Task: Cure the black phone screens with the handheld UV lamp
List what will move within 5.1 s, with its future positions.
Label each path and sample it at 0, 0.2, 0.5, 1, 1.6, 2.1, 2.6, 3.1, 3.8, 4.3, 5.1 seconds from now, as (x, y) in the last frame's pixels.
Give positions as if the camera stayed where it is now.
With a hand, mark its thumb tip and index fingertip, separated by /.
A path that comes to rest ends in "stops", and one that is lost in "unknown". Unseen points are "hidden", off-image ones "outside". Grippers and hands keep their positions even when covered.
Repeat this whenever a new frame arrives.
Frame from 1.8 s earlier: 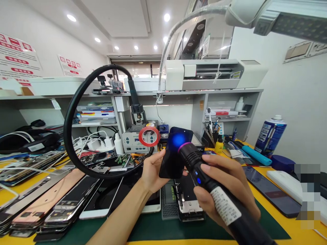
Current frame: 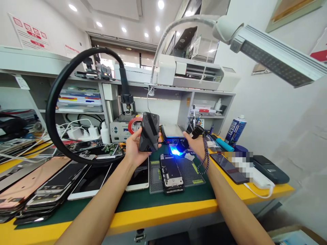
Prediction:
black UV flashlight: (190, 138) (182, 139) (181, 139) (182, 138) (174, 134) (166, 136) (163, 133) (163, 133) (163, 133) (163, 133) hidden
black phone screen: (149, 132) (147, 132) (145, 131) (142, 130) (139, 130) (140, 130) (142, 129) (155, 129) (158, 129) (161, 131) (162, 141)
left hand: (143, 129)/(157, 129) (141, 128)/(154, 128) (139, 127)/(153, 128) (136, 127)/(149, 126) (132, 126)/(147, 126) (133, 127)/(147, 125) (134, 125)/(150, 126) (155, 131)/(156, 125) (158, 135)/(158, 125) (160, 138)/(159, 127) (150, 137)/(171, 141)
right hand: (185, 132)/(186, 133) (180, 132)/(180, 134) (178, 133)/(176, 135) (182, 131)/(178, 133) (169, 130)/(168, 132) (159, 135)/(160, 135) (162, 133)/(166, 134) (156, 149)/(158, 136) (157, 151)/(158, 136) (158, 153)/(158, 139) (178, 134)/(180, 124)

